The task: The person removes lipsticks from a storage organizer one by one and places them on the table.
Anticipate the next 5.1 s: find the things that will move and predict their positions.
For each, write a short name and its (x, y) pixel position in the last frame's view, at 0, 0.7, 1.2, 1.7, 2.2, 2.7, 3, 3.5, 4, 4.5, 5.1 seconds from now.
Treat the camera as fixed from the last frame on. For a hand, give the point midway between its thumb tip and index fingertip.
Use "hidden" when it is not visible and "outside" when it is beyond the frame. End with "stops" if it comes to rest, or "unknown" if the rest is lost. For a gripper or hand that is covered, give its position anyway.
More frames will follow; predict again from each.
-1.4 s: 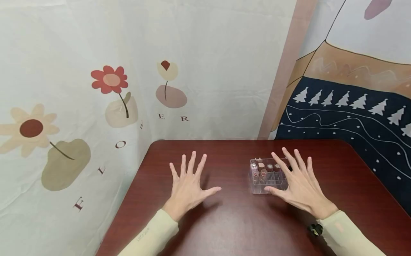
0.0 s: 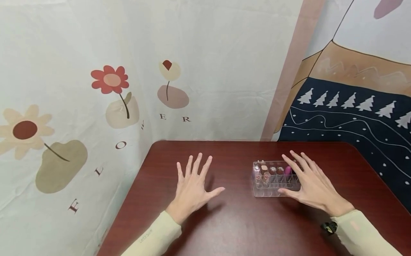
clear plastic lipstick organizer: (277, 179) (277, 179) (277, 179) (277, 179) (277, 180) (265, 181) (255, 181) (248, 183) (242, 185) stops
clear and rose-gold lipstick: (266, 177) (266, 177) (266, 177) (266, 177) (265, 177) (252, 178) (242, 180) (234, 181) (228, 183) stops
clear and rose-gold lipstick: (259, 178) (259, 178) (259, 178) (259, 178) (257, 178) (244, 179) (235, 180) (226, 182) (220, 184) stops
pink and blue gradient lipstick: (257, 171) (257, 171) (257, 171) (257, 171) (256, 170) (243, 171) (233, 172) (225, 174) (220, 175) stops
left hand: (212, 172) (227, 173) (241, 176) (251, 177) (253, 175) (240, 177) (231, 178) (222, 180) (216, 181) stops
right hand: (276, 173) (279, 175) (280, 175) (281, 175) (279, 176) (269, 176) (260, 177) (253, 178) (247, 180) stops

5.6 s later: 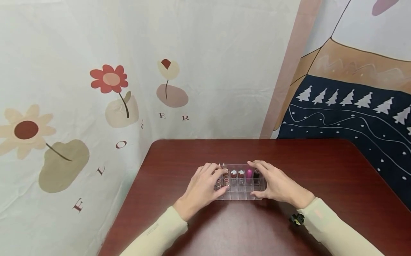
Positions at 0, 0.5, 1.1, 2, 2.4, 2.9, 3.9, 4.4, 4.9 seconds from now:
clear and rose-gold lipstick: (226, 181) (226, 181) (227, 180) (226, 179) (225, 178) (225, 175) (219, 168) (212, 166) (207, 163)
left hand: (222, 180) (223, 181) (223, 180) (223, 180) (221, 177) (220, 174) (214, 166) (206, 163) (200, 160)

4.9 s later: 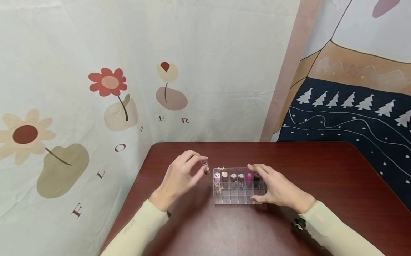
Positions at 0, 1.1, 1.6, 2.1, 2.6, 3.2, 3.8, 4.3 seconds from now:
clear and rose-gold lipstick: (206, 166) (206, 171) (206, 174) stops
left hand: (199, 163) (200, 169) (200, 171) (201, 173) (201, 173) (201, 172) (208, 175) (212, 184)

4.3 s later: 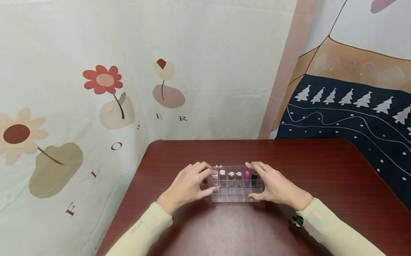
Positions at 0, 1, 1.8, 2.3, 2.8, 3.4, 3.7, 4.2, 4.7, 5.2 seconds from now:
clear and rose-gold lipstick: (216, 183) (216, 183) (215, 183) (216, 183) (216, 181) (216, 179) (216, 177) (213, 173) (211, 171) (206, 171)
left hand: (210, 182) (213, 185) (212, 183) (212, 183) (212, 181) (211, 179) (211, 178) (209, 174) (206, 171) (199, 169)

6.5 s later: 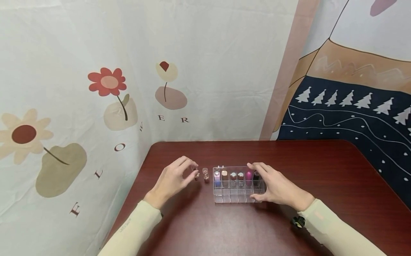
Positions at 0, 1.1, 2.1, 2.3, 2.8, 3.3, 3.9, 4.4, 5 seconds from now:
left hand: (190, 170) (192, 172) (193, 172) (193, 172) (194, 171) (200, 174) (206, 176) (212, 178) (215, 179)

